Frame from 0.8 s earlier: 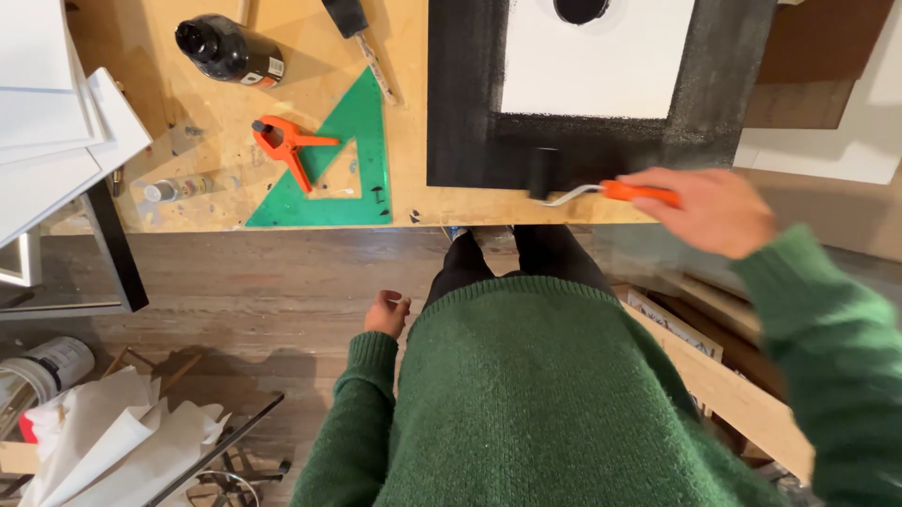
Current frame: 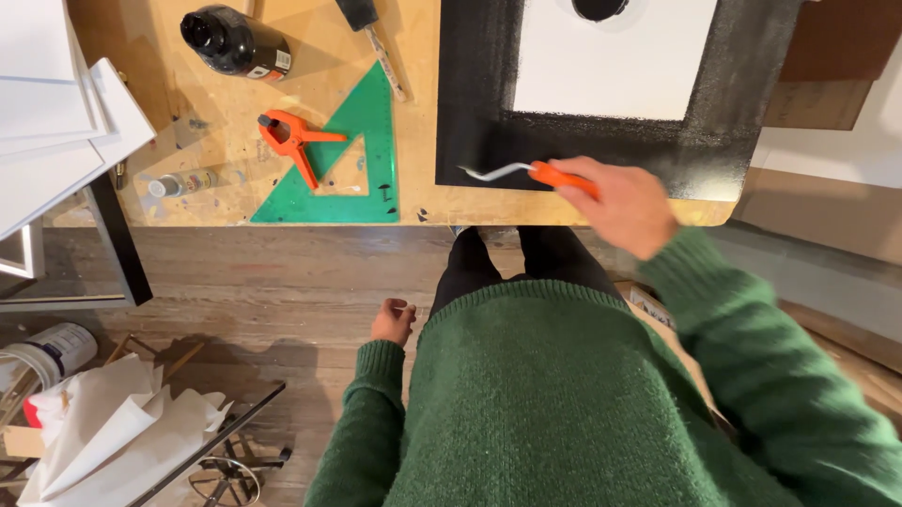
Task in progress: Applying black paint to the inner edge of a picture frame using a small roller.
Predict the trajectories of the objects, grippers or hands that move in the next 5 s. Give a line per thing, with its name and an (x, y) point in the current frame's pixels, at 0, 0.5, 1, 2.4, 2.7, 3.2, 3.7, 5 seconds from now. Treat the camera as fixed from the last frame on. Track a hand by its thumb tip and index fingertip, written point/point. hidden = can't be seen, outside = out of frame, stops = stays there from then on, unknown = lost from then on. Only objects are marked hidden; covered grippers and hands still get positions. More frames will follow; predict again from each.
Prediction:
small paint roller with orange handle: (533, 169) (511, 166) (515, 164) (668, 165) (615, 150) (751, 166) (593, 193) (789, 203)
left hand: (412, 306)/(404, 306) (411, 301)/(403, 301) (415, 298)/(407, 297) (457, 302)/(447, 308) (465, 307)/(457, 309) (481, 301)/(471, 305) (468, 320)/(459, 328) (451, 291)/(440, 295)
right hand: (563, 190)/(559, 165) (539, 193)/(544, 168) (538, 202)/(544, 176) (709, 185)/(695, 160) (657, 165)/(645, 141) (799, 181)/(780, 162) (626, 206)/(611, 181) (836, 222)/(823, 198)

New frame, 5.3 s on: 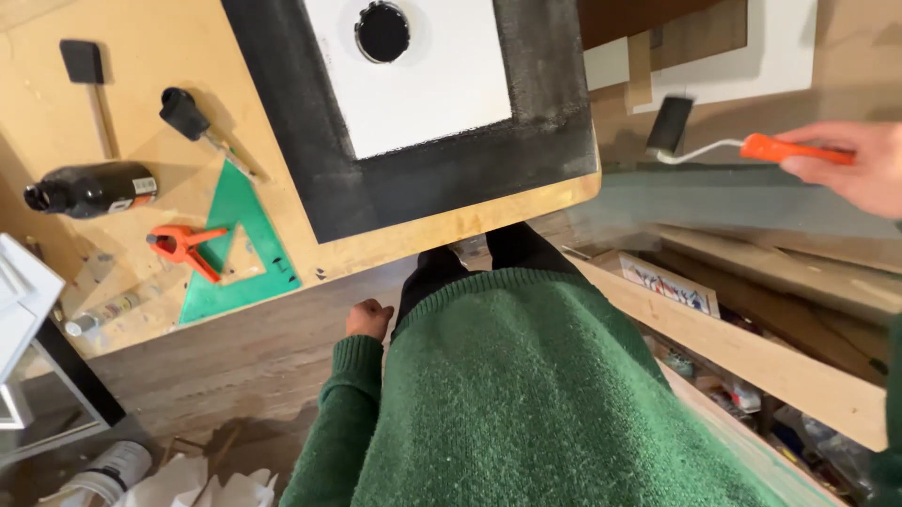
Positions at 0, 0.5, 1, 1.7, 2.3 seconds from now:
small paint roller with orange handle: (744, 145) (586, 218) (493, 213) (473, 216) (547, 197)
left hand: (390, 309)/(381, 315) (351, 312)/(341, 316) (312, 329)/(302, 333) (295, 332)/(285, 336) (309, 311)/(299, 314)
right hand: (781, 176)/(780, 150) (583, 253)/(567, 253) (480, 242)/(479, 250) (458, 233)/(461, 241) (545, 223)/(556, 244)

